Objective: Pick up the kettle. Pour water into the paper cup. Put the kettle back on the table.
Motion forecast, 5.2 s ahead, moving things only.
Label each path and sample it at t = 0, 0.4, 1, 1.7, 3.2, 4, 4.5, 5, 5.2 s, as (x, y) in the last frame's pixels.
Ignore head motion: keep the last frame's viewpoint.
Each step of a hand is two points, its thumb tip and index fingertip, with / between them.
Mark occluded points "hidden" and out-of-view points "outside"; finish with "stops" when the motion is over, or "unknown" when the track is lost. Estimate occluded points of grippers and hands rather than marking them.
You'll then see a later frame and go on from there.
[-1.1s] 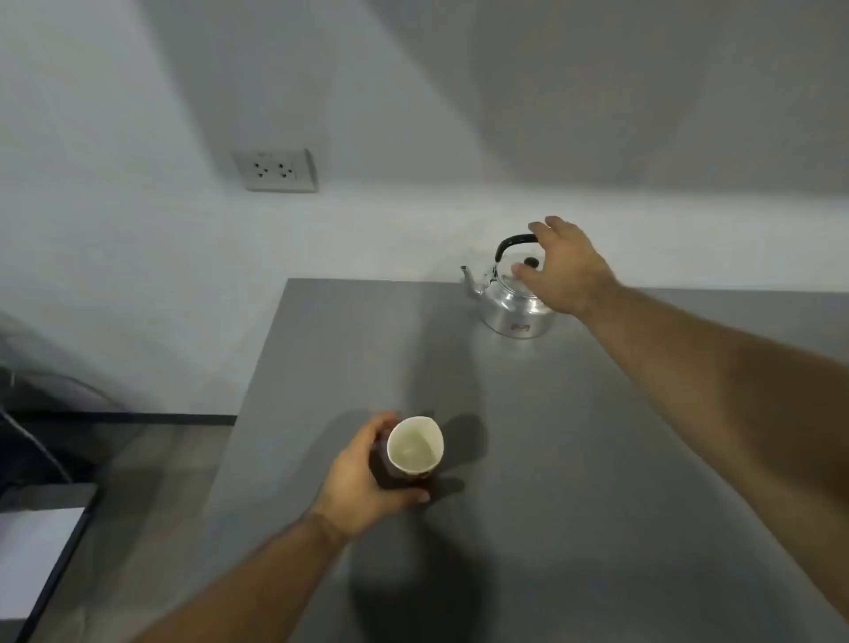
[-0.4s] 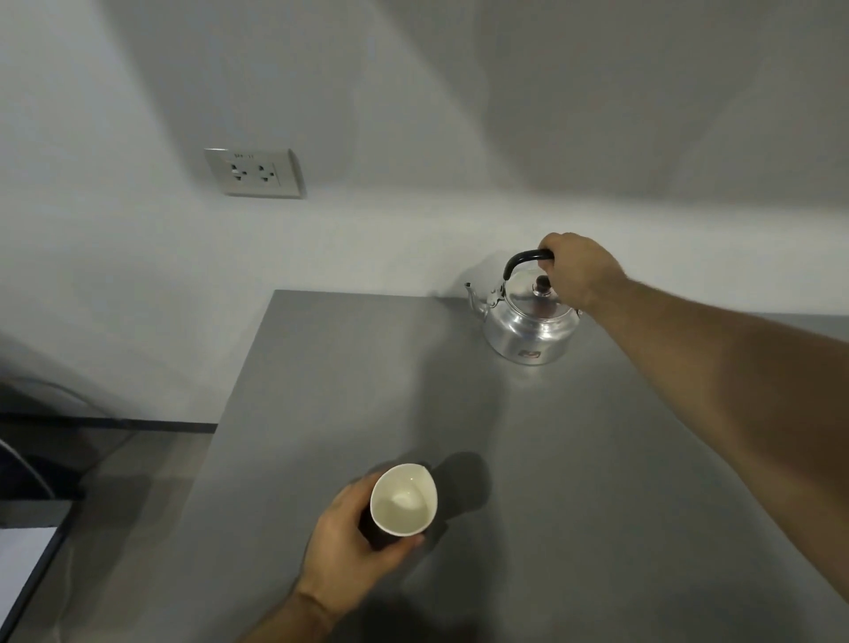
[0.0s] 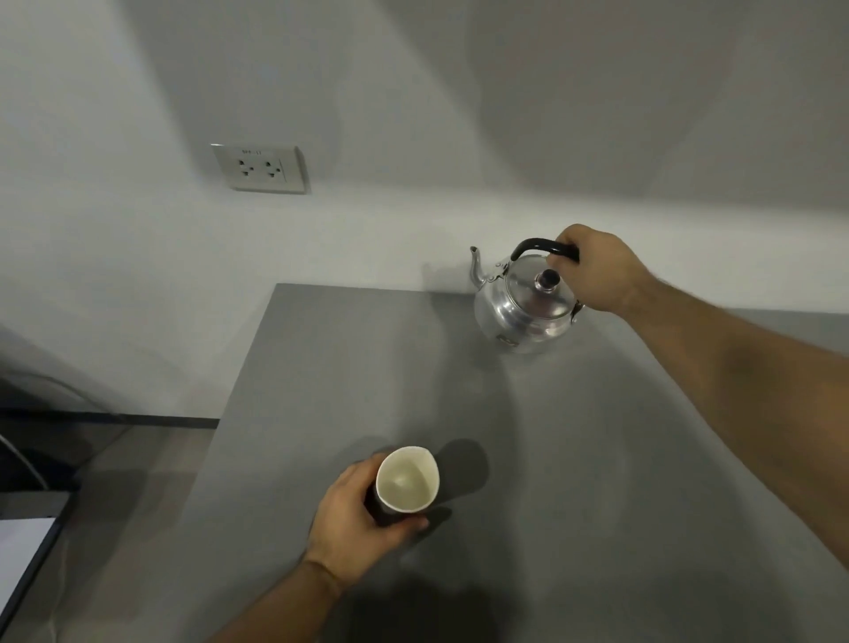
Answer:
silver kettle with black handle: (525, 305) (542, 391) (553, 504) (552, 514) (560, 513) (539, 496) (528, 363) (519, 326) (518, 315)
right hand: (557, 254)/(558, 257) (555, 300)/(561, 302) (493, 443)/(499, 430) (425, 449)/(448, 440) (423, 443)/(447, 438) (488, 434)/(512, 429) (535, 295)/(545, 309) (524, 258)/(536, 269) (521, 248)/(534, 258)

